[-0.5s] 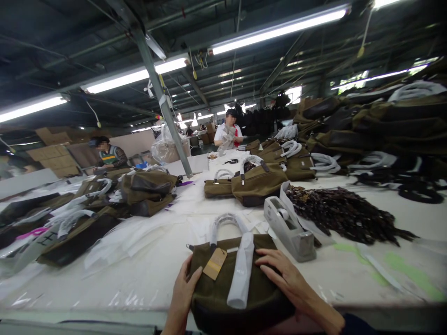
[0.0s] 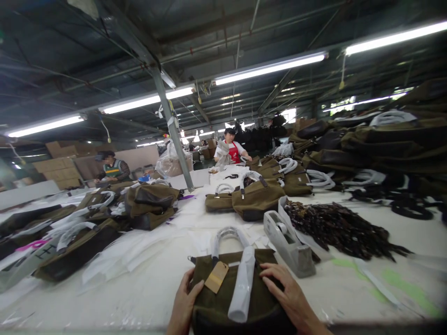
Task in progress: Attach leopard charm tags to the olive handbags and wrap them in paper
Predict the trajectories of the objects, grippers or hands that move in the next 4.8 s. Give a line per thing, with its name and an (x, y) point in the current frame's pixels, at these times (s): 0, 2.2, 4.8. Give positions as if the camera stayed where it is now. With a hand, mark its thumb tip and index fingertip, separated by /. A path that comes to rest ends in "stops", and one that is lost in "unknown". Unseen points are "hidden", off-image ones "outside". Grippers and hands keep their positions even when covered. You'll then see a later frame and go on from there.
olive handbag with white-wrapped handles: (236, 290) (236, 262) (225, 243)
left hand: (203, 278)/(199, 268) (215, 225)/(226, 232) (190, 253)/(193, 265)
right hand: (266, 277)/(262, 277) (278, 239)/(271, 237) (235, 223)/(238, 221)

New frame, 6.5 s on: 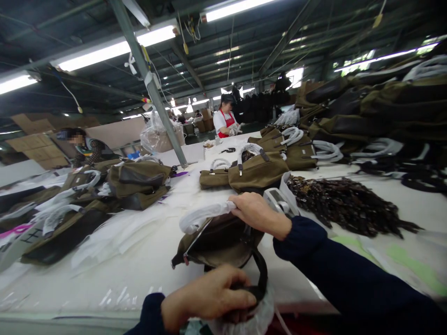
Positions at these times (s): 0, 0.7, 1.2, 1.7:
olive handbag with white-wrapped handles: (220, 244) (223, 239) (223, 238) (226, 234)
left hand: (255, 303)/(251, 312) (246, 284)/(257, 272) (245, 275)/(255, 267) (237, 278)/(246, 265)

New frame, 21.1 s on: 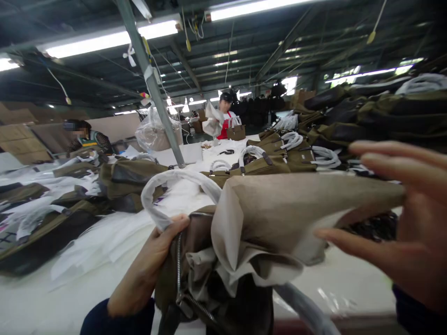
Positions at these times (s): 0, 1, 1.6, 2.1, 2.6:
olive handbag with white-wrapped handles: (213, 274) (205, 234) (211, 244) (197, 231) (210, 240)
left hand: (191, 220)/(190, 221) (180, 201)/(158, 182) (220, 245)/(227, 224) unknown
right hand: (310, 236)/(328, 177) (244, 190)/(239, 174) (239, 230)/(238, 221) (218, 211)/(226, 223) (241, 211)/(249, 224)

